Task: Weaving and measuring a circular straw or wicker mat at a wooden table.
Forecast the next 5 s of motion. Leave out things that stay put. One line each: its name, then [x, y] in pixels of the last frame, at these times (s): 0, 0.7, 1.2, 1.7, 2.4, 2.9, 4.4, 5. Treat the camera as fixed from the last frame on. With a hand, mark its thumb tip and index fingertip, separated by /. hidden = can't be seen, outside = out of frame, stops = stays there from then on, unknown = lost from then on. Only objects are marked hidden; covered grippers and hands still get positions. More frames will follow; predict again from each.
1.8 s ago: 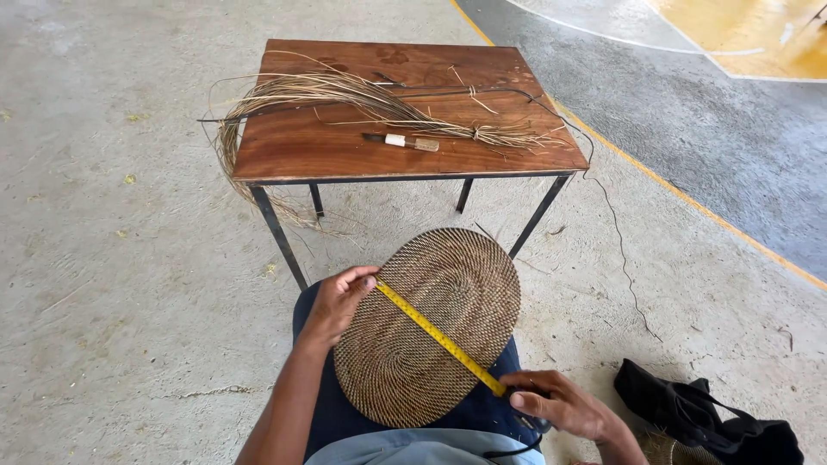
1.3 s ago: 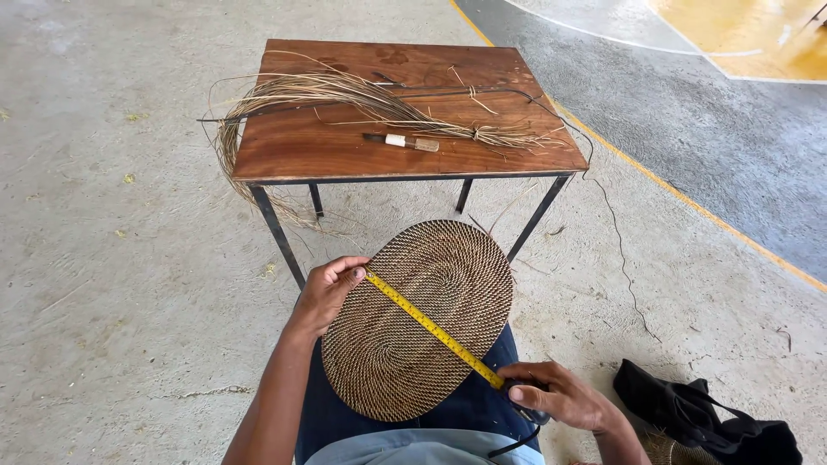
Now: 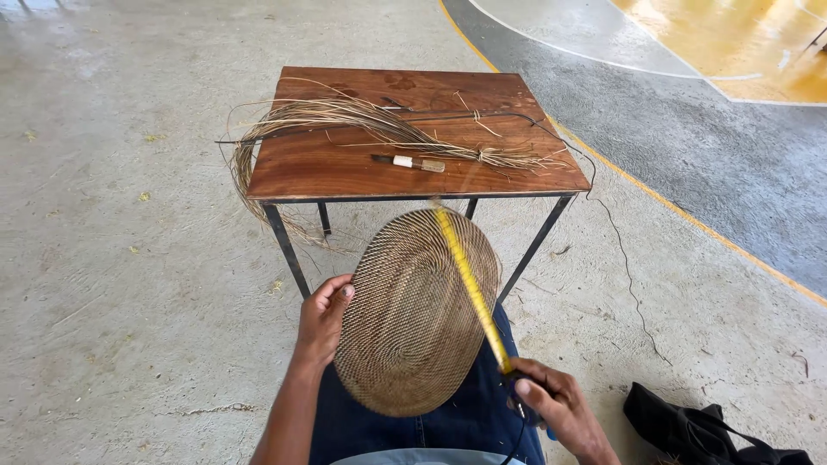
oval woven wicker mat: [417, 311] [430, 288] [417, 275] [417, 278] [407, 266] [400, 255] stops
dark blue tape measure with yellow blade: [517, 386] [468, 374] [475, 379] [465, 387] [463, 396] [456, 408] stops
small awl with blue handle: [550, 426] [490, 414] hidden hidden hidden hidden hidden hidden
left hand: [354, 290]/[360, 280] [359, 301]/[363, 289] [349, 296]/[353, 286] [348, 299]/[352, 288] [335, 286]/[339, 278] [328, 278]/[331, 268] stops
right hand: [516, 389]/[507, 376] [473, 360]/[472, 353] [474, 373]/[477, 355] [468, 378]/[466, 368] [461, 390]/[460, 372] [449, 408]/[452, 389] stops

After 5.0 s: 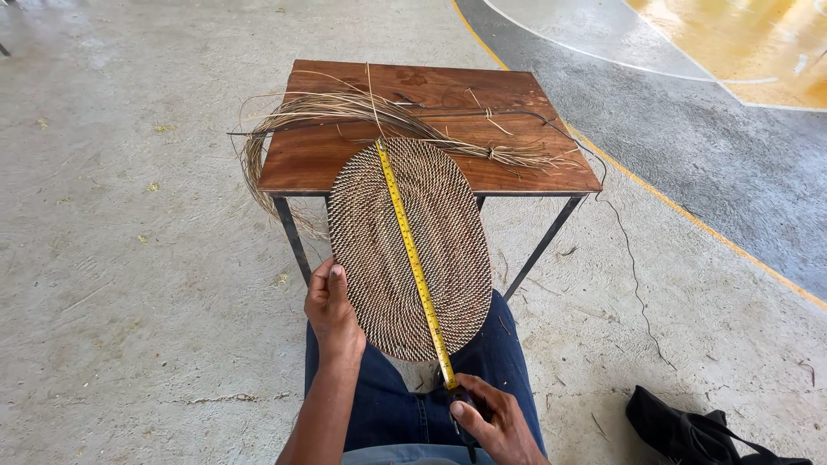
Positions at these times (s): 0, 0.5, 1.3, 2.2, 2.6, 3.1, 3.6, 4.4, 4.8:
oval woven wicker mat: [411, 249] [410, 250] [405, 253] [402, 252] [404, 256] [403, 288] [392, 301] stops
dark blue tape measure with yellow blade: [461, 403] [465, 405] [490, 402] [488, 404] [487, 409] [519, 429] [549, 433] [562, 424] [562, 425]
left hand: [337, 269]/[343, 259] [339, 269]/[344, 260] [335, 269]/[340, 259] [331, 271]/[335, 260] [332, 268]/[337, 256] [342, 259]/[334, 242] [333, 259]/[331, 238] [332, 258]/[335, 243] [332, 259]/[335, 248]
right hand: [458, 400]/[463, 385] [465, 408]/[466, 384] [498, 403]/[488, 379] [497, 405]/[486, 381] [495, 412]/[480, 386] [521, 431]/[501, 410] [549, 428]/[532, 417] [555, 408]/[550, 404] [561, 414]/[548, 407]

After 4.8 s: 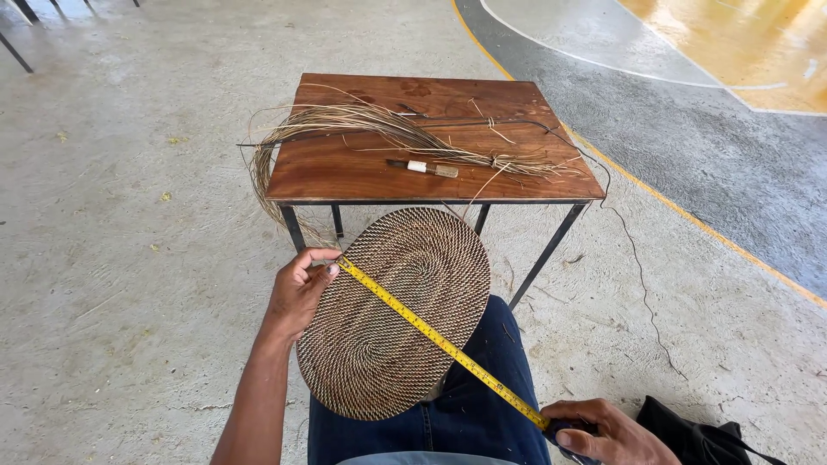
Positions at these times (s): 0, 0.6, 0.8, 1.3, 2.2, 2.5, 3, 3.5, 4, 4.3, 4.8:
oval woven wicker mat: [394, 314] [404, 292] [406, 272] [409, 256] [411, 256] [411, 257] [412, 259] [412, 263] [397, 265] [381, 265] [372, 266]
dark blue tape measure with yellow blade: [569, 437] [548, 427] [523, 414] [475, 419] [461, 410] [462, 411] [462, 412] [459, 418] [456, 433] [450, 438] [441, 447]
left hand: [338, 267]/[341, 257] [340, 271]/[342, 255] [339, 269]/[342, 255] [334, 277]/[336, 262] [337, 278]/[338, 265] [337, 279]/[339, 266] [338, 280]/[340, 267] [340, 282]/[343, 268] [329, 284]/[330, 272] [315, 284]/[317, 274] [305, 288]/[309, 276]
right hand: [567, 424]/[554, 418] [548, 413]/[538, 401] [528, 411]/[515, 394] [483, 415]/[464, 395] [460, 410]/[464, 391] [460, 410]/[463, 392] [459, 412]/[462, 391] [460, 414]/[459, 396] [460, 429]/[449, 407] [450, 440]/[442, 418] [435, 448]/[437, 403]

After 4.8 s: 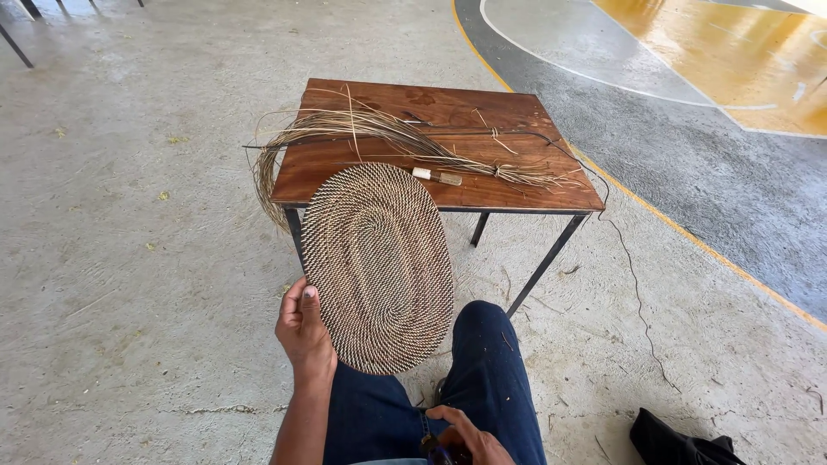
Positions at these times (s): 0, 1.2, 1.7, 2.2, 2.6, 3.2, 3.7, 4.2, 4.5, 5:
oval woven wicker mat: [377, 269] [373, 302] [406, 300] [431, 335] [434, 338] stops
dark blue tape measure with yellow blade: [442, 452] [483, 176] stops
small awl with blue handle: hidden hidden [516, 287] [512, 367] [514, 381] stops
left hand: [310, 289]/[314, 277] [298, 314]/[303, 300] [331, 308]/[336, 294] [360, 332]/[371, 326] stops
right hand: [435, 453]/[438, 407] [462, 199]/[481, 154] [492, 244]/[482, 254] [495, 324]/[489, 334] [498, 336]/[493, 346] [502, 333]/[496, 341] stops

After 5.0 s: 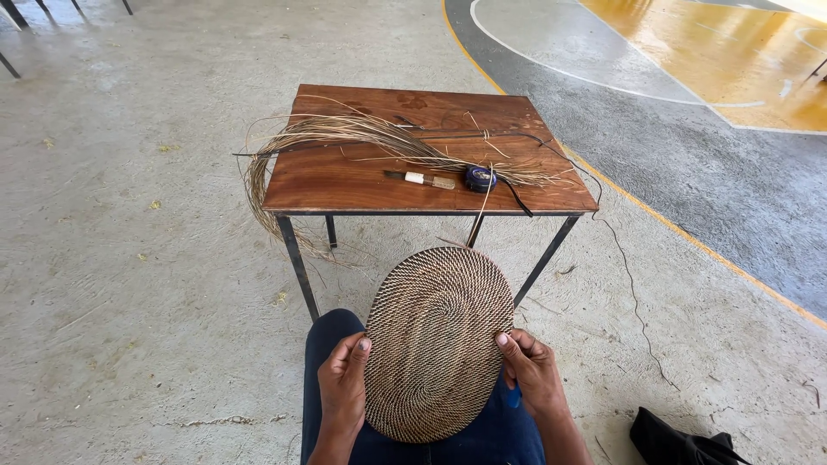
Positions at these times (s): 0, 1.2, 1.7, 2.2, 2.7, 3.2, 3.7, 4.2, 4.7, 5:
oval woven wicker mat: [438, 344] [417, 325] [417, 326] [417, 326] [417, 327] [432, 316] [428, 323] [427, 321] [412, 312] [410, 311]
small awl with blue handle: [514, 385] [503, 400] [502, 401] [501, 402] [501, 402] [502, 400] [500, 401] [502, 402] [500, 411] [497, 415]
left hand: [363, 341]/[374, 334] [346, 337]/[355, 330] [348, 338]/[357, 331] [347, 339]/[354, 332] [348, 339]/[356, 332] [369, 338]/[383, 325] [362, 339]/[377, 335] [362, 340]/[376, 333] [352, 340]/[363, 331] [349, 339]/[359, 327]
right hand: [502, 335]/[495, 344] [475, 350]/[479, 366] [474, 353]/[480, 370] [475, 352]/[484, 374] [481, 349]/[491, 376] [495, 348]/[491, 370] [492, 350]/[494, 377] [490, 352]/[494, 378] [485, 358]/[479, 368] [480, 362]/[477, 379]

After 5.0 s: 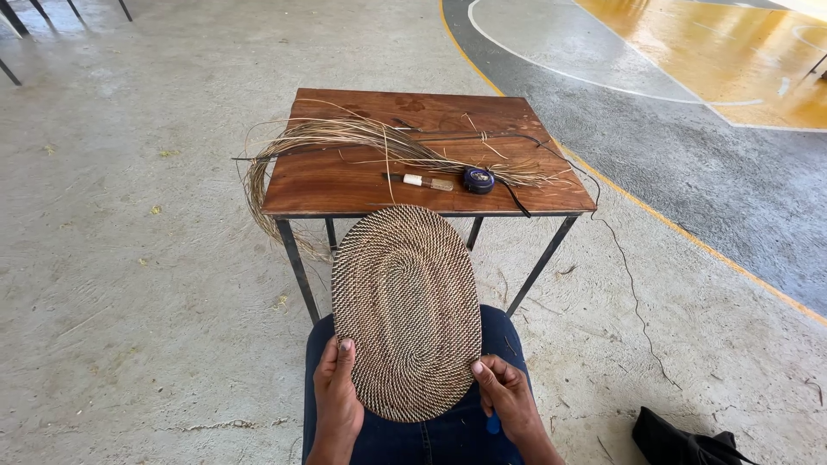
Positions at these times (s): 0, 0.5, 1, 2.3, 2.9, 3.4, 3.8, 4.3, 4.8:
oval woven wicker mat: [407, 313] [414, 316] [407, 315] [404, 292] [441, 335] [444, 329] [403, 292] [395, 273] [399, 270]
small awl with blue handle: [495, 415] [494, 417] [495, 416] [516, 376] [544, 333] [546, 338] [517, 373] [506, 372] [507, 373]
left hand: [346, 341]/[357, 329] [353, 343]/[366, 342] [345, 341]/[357, 332] [338, 317]/[349, 304] [373, 340]/[384, 326] [374, 337]/[386, 323] [343, 321]/[355, 317] [334, 310]/[346, 302] [340, 306]/[349, 296]
right hand: [478, 362]/[475, 379] [473, 364]/[479, 389] [477, 364]/[480, 390] [493, 361]/[483, 369] [524, 311]/[519, 306] [527, 312]/[523, 305] [495, 357]/[490, 362] [486, 361]/[484, 364] [487, 361]/[485, 364]

